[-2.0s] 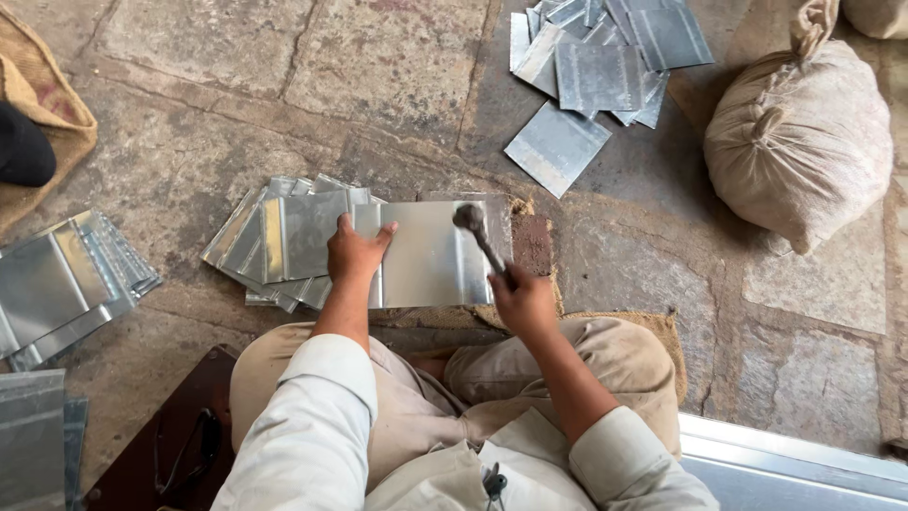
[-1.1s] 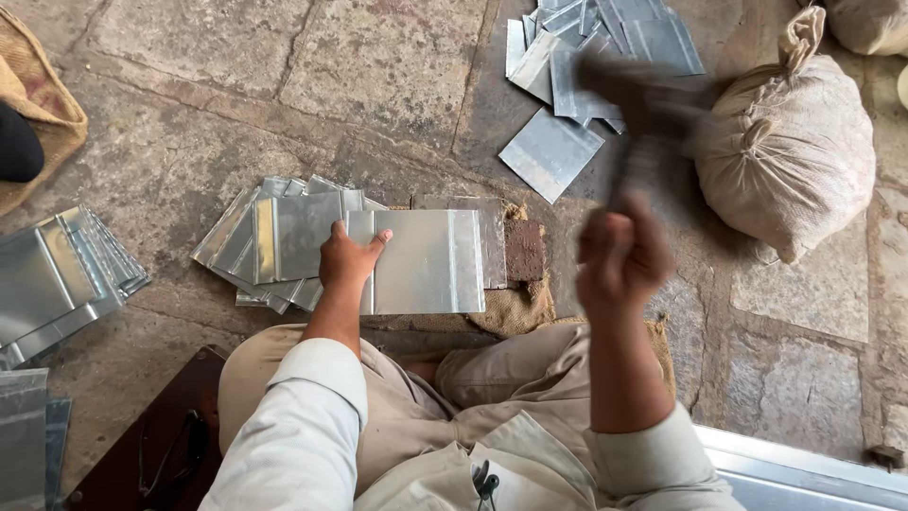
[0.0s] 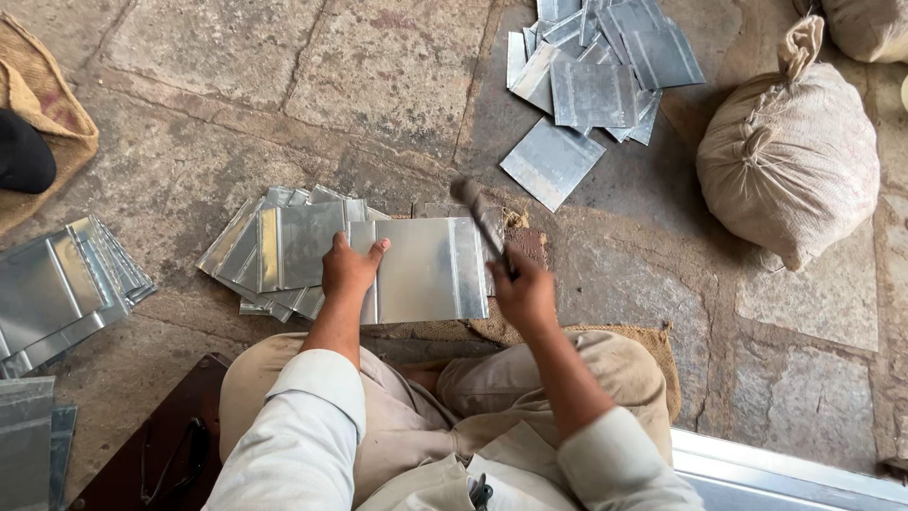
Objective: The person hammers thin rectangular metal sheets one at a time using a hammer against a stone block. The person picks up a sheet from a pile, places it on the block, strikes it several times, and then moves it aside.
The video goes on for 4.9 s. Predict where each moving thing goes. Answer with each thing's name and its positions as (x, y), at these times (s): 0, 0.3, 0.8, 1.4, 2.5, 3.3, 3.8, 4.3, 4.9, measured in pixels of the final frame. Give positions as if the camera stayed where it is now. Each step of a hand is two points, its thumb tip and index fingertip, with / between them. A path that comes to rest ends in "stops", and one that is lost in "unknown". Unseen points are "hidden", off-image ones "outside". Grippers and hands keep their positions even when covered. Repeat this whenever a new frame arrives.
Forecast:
ball-peen hammer: (484, 223) (505, 208) (505, 234) (505, 262) (539, 282) (543, 281) (814, 308) (535, 243) (522, 249)
creased rectangular metal sheet: (418, 270) (417, 269) (419, 265) (414, 261) (454, 254) (414, 249) (409, 231) stops
left hand: (390, 243)/(345, 240) (389, 243)/(348, 242) (383, 239)/(347, 239) (363, 235)/(350, 234) (473, 206)/(446, 182) (359, 243)/(349, 249) (376, 232)/(344, 238) stops
right hand: (494, 259)/(497, 256) (497, 250)/(497, 246) (506, 275)/(507, 263) (516, 298)/(516, 298) (538, 295)/(530, 301) (534, 306)/(536, 311) (724, 299)/(744, 271) (532, 279)/(529, 292) (527, 279)/(526, 300)

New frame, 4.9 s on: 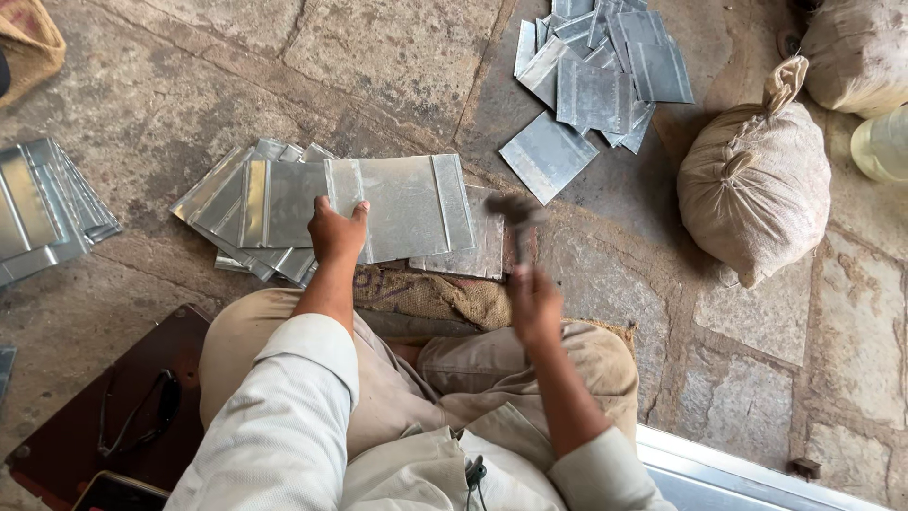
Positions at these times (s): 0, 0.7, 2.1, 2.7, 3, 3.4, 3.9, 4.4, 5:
ball-peen hammer: (519, 238) (529, 228) (646, 234) (634, 232) (568, 293) (699, 226) (496, 228) (473, 268) (485, 256)
right hand: (521, 268)/(515, 289) (526, 263)/(521, 281) (603, 282)/(582, 274) (602, 277)/(572, 291) (532, 287)/(518, 290) (668, 267)/(635, 265) (512, 266)/(509, 288) (486, 288)/(487, 304) (496, 286)/(494, 309)

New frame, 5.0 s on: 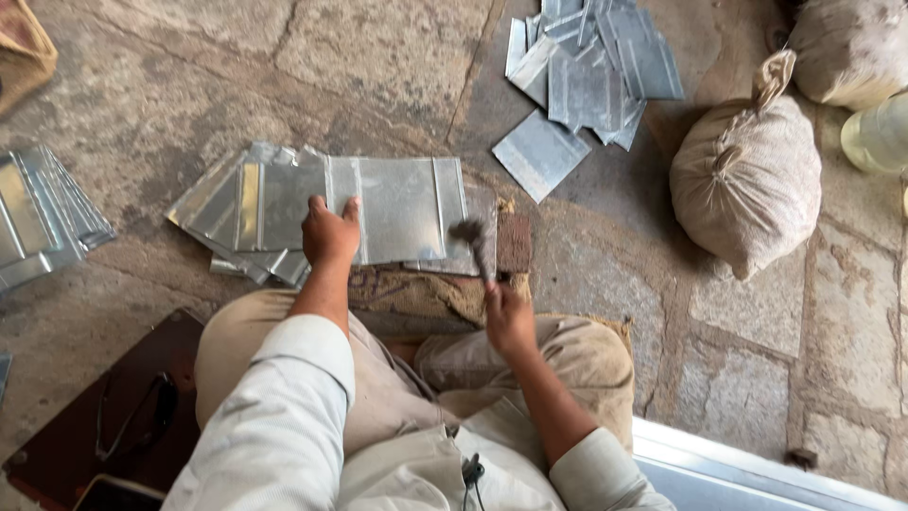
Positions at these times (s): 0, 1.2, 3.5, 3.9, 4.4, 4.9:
ball-peen hammer: (478, 253) (818, 370) (460, 253) (781, 273) (525, 190) (464, 244)
creased rectangular metal sheet: (397, 209) (401, 216) (399, 222) stops
left hand: (357, 196)/(323, 202) (365, 206)/(328, 199) stops
right hand: (490, 283)/(488, 305) (667, 318)/(631, 296) (481, 267)/(483, 287) (650, 293)/(623, 268) (527, 242)/(520, 255) (483, 266)/(484, 290)

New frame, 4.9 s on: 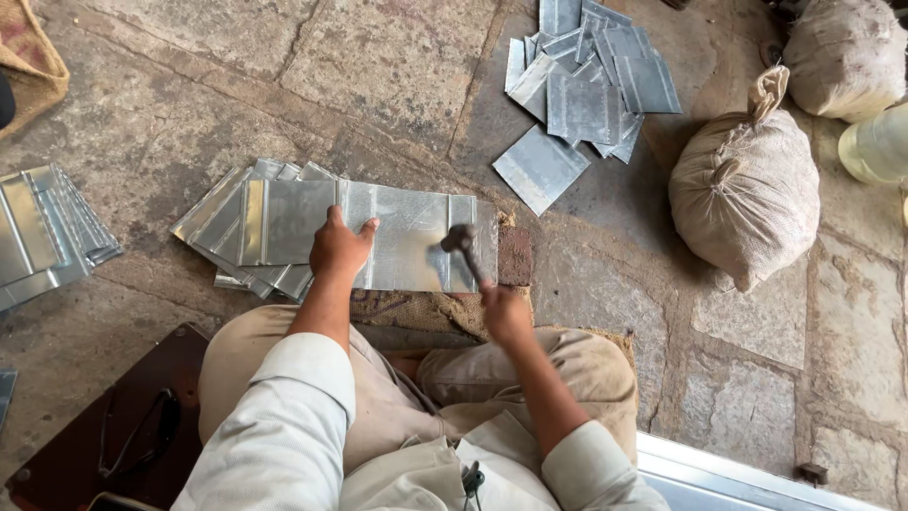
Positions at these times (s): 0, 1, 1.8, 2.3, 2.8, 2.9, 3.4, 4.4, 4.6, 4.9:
ball-peen hammer: (468, 257) (706, 186) (797, 357) (650, 176) (496, 231) (551, 183) (485, 251) (628, 162) (783, 354) (481, 227)
left hand: (377, 223)/(340, 214) (380, 225)/(342, 210) (379, 226)/(342, 216) (376, 224)/(339, 209) (379, 223)/(341, 209) (380, 224)/(343, 211) (378, 225)/(341, 212) (369, 222)/(339, 195) stops
right hand: (487, 278)/(489, 302) (639, 257)/(607, 254) (688, 322)/(652, 291) (610, 254)/(592, 253) (512, 267)/(504, 281) (552, 245)/(542, 252) (507, 270)/(507, 285) (603, 254)/(588, 245) (642, 312)/(623, 271) (495, 260)/(489, 270)

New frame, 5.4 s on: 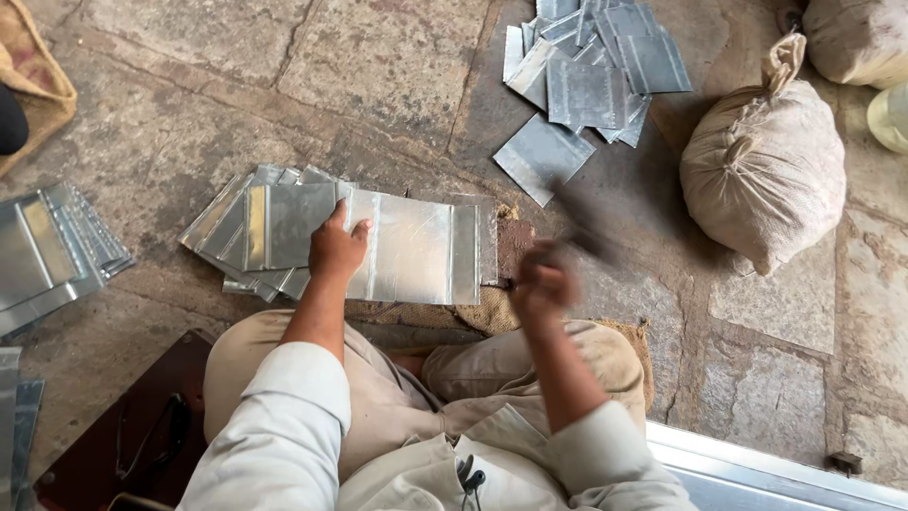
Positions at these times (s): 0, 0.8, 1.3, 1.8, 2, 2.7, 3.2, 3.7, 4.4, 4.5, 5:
ball-peen hammer: (575, 234) (477, 226) (481, 219) (521, 220) (504, 216) (521, 202) (497, 230) (489, 238) (495, 235) (520, 208) (488, 238)
creased rectangular metal sheet: (407, 247) (407, 249) (405, 250) (399, 240) (401, 242) (401, 244) (400, 239) (397, 238) (395, 235) stops
left hand: (369, 225)/(339, 203) (369, 222)/(341, 201) (361, 219)/(339, 198) (351, 214)/(344, 189) (352, 213)/(341, 188) (350, 210)/(345, 189) (349, 210)/(345, 191) (347, 211)/(342, 192) stops
right hand: (535, 259)/(533, 260) (497, 249)/(493, 256) (497, 250)/(499, 250) (521, 256)/(516, 265) (517, 253)/(518, 254) (534, 254)/(530, 249) (510, 265)/(509, 267) (509, 272)/(509, 274) (509, 272)/(510, 273) (529, 259)/(531, 254) (505, 272)/(505, 275)

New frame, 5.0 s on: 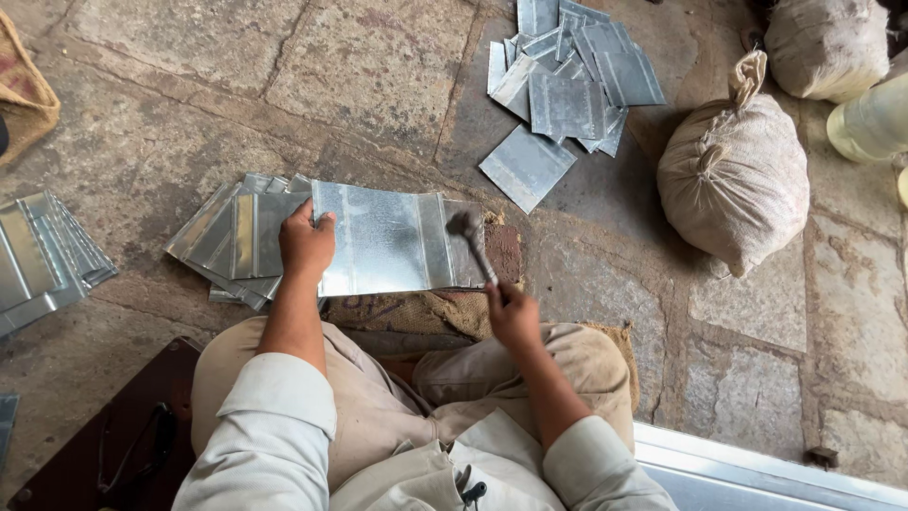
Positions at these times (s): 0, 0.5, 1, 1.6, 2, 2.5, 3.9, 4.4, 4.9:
ball-peen hammer: (474, 247) (502, 236) (548, 200) (548, 198) (503, 208) (476, 251) (511, 226) (491, 259) (505, 278)
right hand: (491, 280)/(492, 283) (501, 275)/(499, 278) (531, 265)/(525, 260) (535, 263)/(528, 267) (515, 263)/(515, 262) (490, 285)/(493, 288) (513, 279)/(515, 273) (496, 297)/(501, 299) (498, 301)/(501, 311)

